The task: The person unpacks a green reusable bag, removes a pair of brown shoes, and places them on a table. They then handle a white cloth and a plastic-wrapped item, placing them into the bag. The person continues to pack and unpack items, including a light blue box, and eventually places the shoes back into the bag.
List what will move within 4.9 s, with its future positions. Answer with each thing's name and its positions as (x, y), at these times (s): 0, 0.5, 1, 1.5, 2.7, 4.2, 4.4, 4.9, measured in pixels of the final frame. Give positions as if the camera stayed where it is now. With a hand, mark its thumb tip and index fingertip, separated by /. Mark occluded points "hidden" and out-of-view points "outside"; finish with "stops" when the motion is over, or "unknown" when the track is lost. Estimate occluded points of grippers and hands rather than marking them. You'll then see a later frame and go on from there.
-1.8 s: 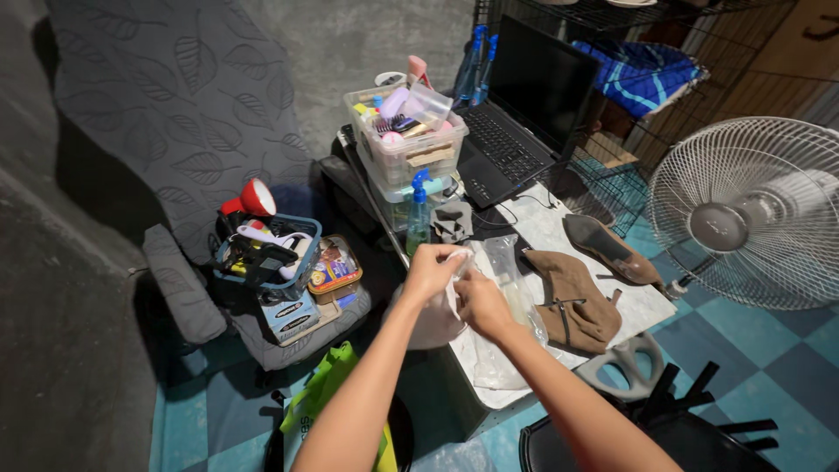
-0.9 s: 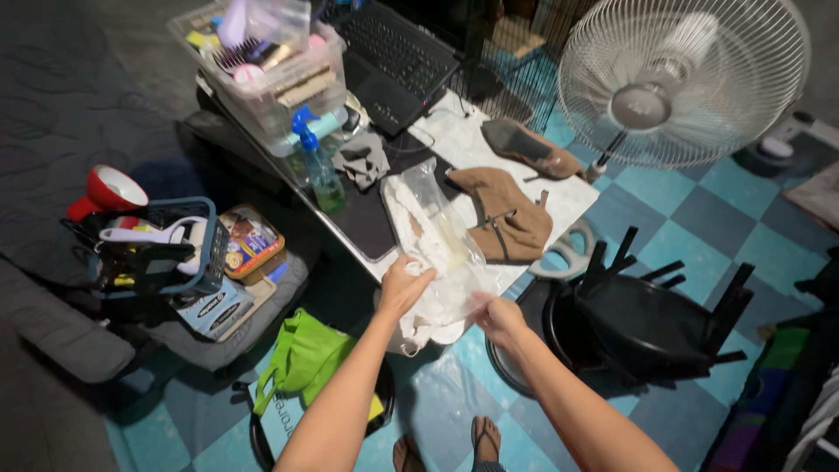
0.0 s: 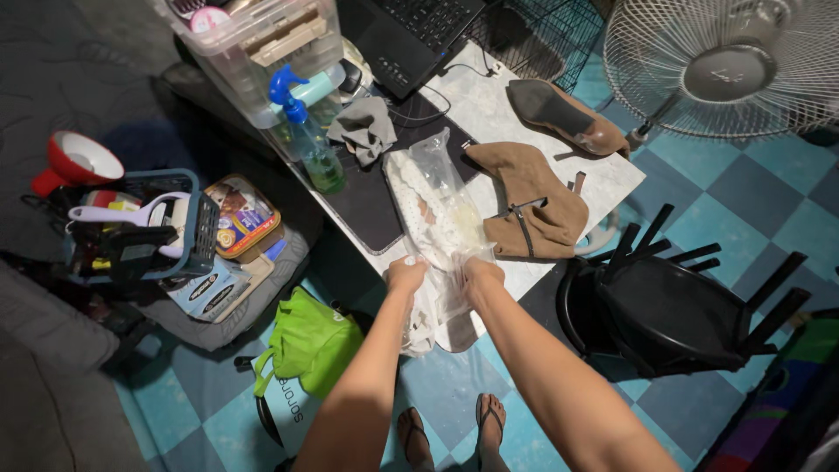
white cloth drawstring bag: (418, 325) (410, 315) (399, 294) (381, 255) (364, 286) (381, 294) (389, 290) (406, 268)
clear plastic bag with label: (440, 216) (451, 245) (489, 272) (450, 261) (415, 276) stops
white perforated flat shoe: (422, 214) (434, 232) (462, 257) (589, 237) (446, 237) (455, 236) (453, 226) (454, 284)
left hand: (426, 262)/(423, 261) (398, 227)/(410, 250) (387, 225)/(386, 231) (344, 212)/(344, 212) (456, 247)/(422, 225) (388, 241)/(371, 247) (382, 278)/(375, 249) (378, 254)/(409, 229)
right hand: (464, 249)/(461, 257) (478, 256)/(472, 269) (523, 267)/(520, 279) (673, 240)/(666, 236) (479, 265)/(488, 269) (454, 252)/(467, 225) (433, 280)/(449, 230) (445, 229)/(437, 208)

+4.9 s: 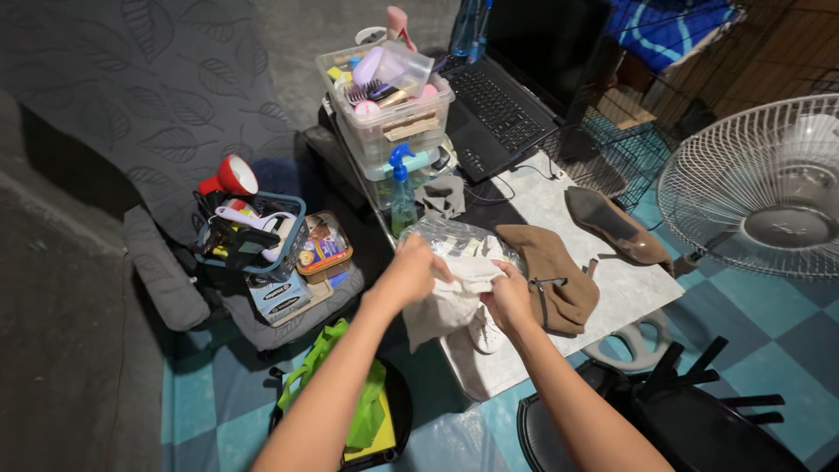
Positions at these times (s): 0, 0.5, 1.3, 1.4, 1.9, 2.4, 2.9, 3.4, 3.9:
white cloth drawstring bag: (446, 300) (429, 338) (397, 321) (398, 319) (419, 301) (460, 291) (477, 300) (492, 319) (495, 328)
white perforated flat shoe: (485, 330) (479, 284) (476, 270) (474, 268) (478, 280) hidden hidden hidden hidden
left hand: (426, 278)/(456, 262) (411, 326)/(429, 278) (399, 287)/(397, 261) (401, 287)/(399, 260) (435, 270)/(443, 241) (516, 274)/(524, 244) (534, 259)/(538, 246) (418, 292)/(414, 297) (468, 308)/(463, 303)
right hand: (487, 278)/(484, 260) (473, 320)/(512, 319) (523, 280)/(521, 259) (524, 278)/(521, 261) (509, 287)/(514, 256) (510, 282)/(502, 279) (518, 305)/(508, 287) (543, 336)/(539, 333) (559, 322)/(550, 319)

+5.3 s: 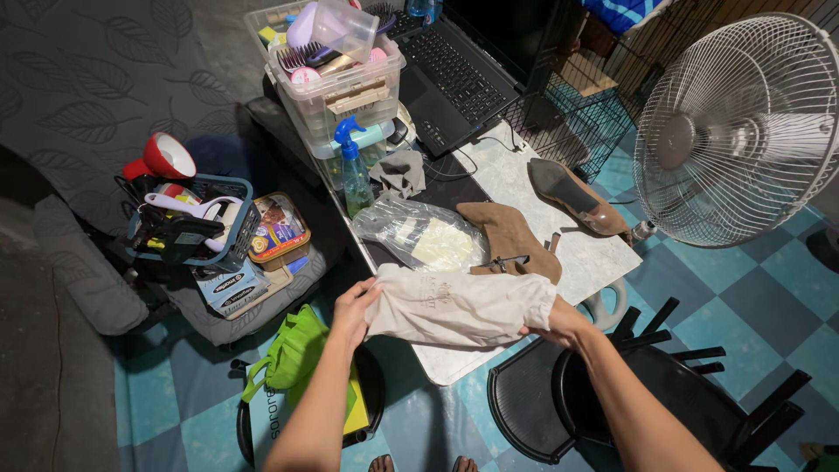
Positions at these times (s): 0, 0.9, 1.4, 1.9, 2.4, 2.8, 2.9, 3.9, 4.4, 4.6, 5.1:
white cloth drawstring bag: (459, 308) (457, 318) (450, 324) (457, 298) (459, 279) (452, 274) (452, 278) (467, 289) (465, 274) (469, 285) (486, 294)
left hand: (378, 288)/(379, 281) (416, 286)/(412, 282) (431, 315)/(423, 301) (453, 273)/(460, 256) (450, 241)/(452, 238) (463, 242)/(457, 203) (482, 250)/(465, 187) (497, 221)/(495, 218) (471, 180)/(458, 176) (483, 169)/(493, 183) (498, 230)/(509, 195)
right hand: (520, 308)/(512, 297) (510, 315)/(506, 301) (505, 333)/(502, 303) (502, 228)/(493, 202) (521, 204)/(518, 203) (526, 205)/(517, 222) (519, 199)/(509, 217) (544, 178)/(538, 189) (554, 191)/(561, 178) (468, 263)/(502, 212) (511, 239)/(505, 212)

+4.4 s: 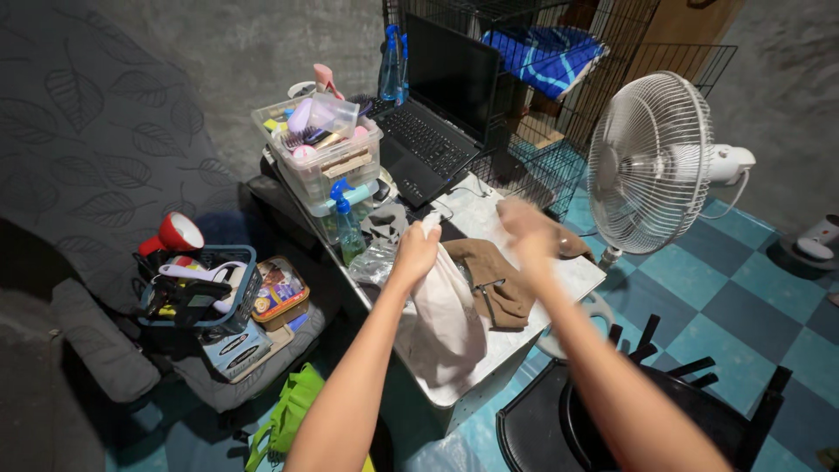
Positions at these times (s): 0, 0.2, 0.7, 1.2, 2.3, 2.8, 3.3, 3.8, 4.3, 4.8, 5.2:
white cloth drawstring bag: (446, 308) (449, 313) (464, 317) (447, 325) (466, 226) (453, 218) (456, 205) stops
clear plastic bag with label: (372, 265) (372, 265) (372, 265) (372, 265) (372, 265) (372, 265) (372, 265) (372, 265) (443, 249) (459, 262) (465, 258)
brown suede ankle boot: (496, 283) (496, 283) (496, 283) (496, 283) (496, 283) (496, 283) (496, 283) (473, 179) (562, 203) (715, 170) (776, 170)
left hand: (438, 226)/(426, 226) (446, 215)/(457, 226) (464, 259)/(469, 232) (434, 270)/(426, 260) (446, 217)/(438, 212) (435, 237)/(423, 223) (447, 250)/(438, 248) (491, 308)/(488, 304) (485, 336)/(476, 324) (477, 317)/(472, 318) (481, 296)/(475, 301)
right hand: (504, 222)/(508, 212) (444, 294)/(466, 245) (479, 269)/(470, 248) (440, 282)/(445, 260) (470, 213)/(461, 216) (457, 218)/(466, 224) (490, 260)/(504, 241) (520, 303)/(528, 311) (583, 313)/(585, 316) (602, 305)/(597, 302) (595, 307)/(586, 296)

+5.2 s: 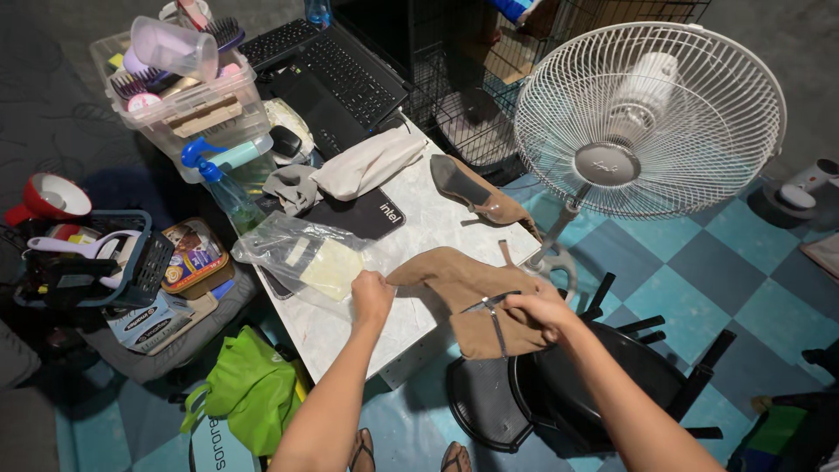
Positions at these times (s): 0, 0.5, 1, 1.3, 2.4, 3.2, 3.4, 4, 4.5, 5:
clear plastic bag with label: (315, 264) (307, 266) (314, 258) (308, 267) (389, 248) (397, 260) (383, 241) (335, 263) (341, 226) (332, 195)
brown suede ankle boot: (482, 300) (467, 302) (467, 291) (484, 239) (453, 171) (455, 164) (450, 164) (448, 190) (490, 220) (481, 237)
left hand: (389, 280)/(383, 286) (387, 268)/(384, 267) (376, 260)/(376, 259) (376, 260)/(378, 254) (370, 238)/(362, 237) (402, 252)/(401, 242) (406, 226)/(406, 219) (381, 219)/(388, 215) (379, 214)/(387, 185) (396, 221)/(416, 179)
right hand: (503, 301)/(500, 283) (489, 311)/(495, 266) (493, 294)/(488, 296) (510, 267)/(490, 264) (471, 194)/(457, 192) (479, 193)/(460, 190) (479, 199)/(457, 196) (464, 210)/(454, 209) (517, 229)/(517, 206) (500, 242)/(498, 213)

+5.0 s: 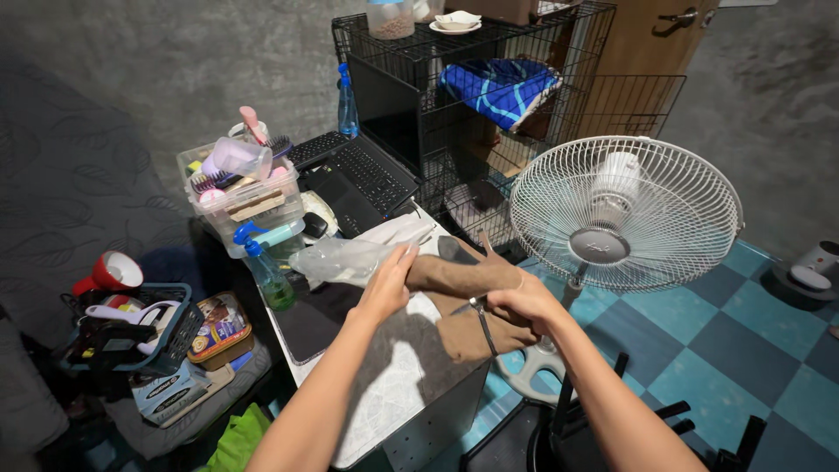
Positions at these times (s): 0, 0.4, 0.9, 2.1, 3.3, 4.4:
clear plastic bag with label: (347, 260) (355, 239) (332, 272) (317, 296) (311, 348) (283, 324)
brown suede ankle boot: (475, 296) (459, 282) (433, 300) (416, 301) (246, 334) (246, 334)
left hand: (400, 282)/(417, 246) (392, 285)/(411, 239) (394, 301)/(407, 257) (283, 307)/(290, 299) (286, 257)/(286, 260) (232, 253)/(245, 256)
right hand: (491, 300)/(489, 276) (483, 308)/(490, 259) (459, 306)/(468, 261) (442, 312)/(436, 314) (360, 289)/(372, 298) (324, 316)/(328, 291)

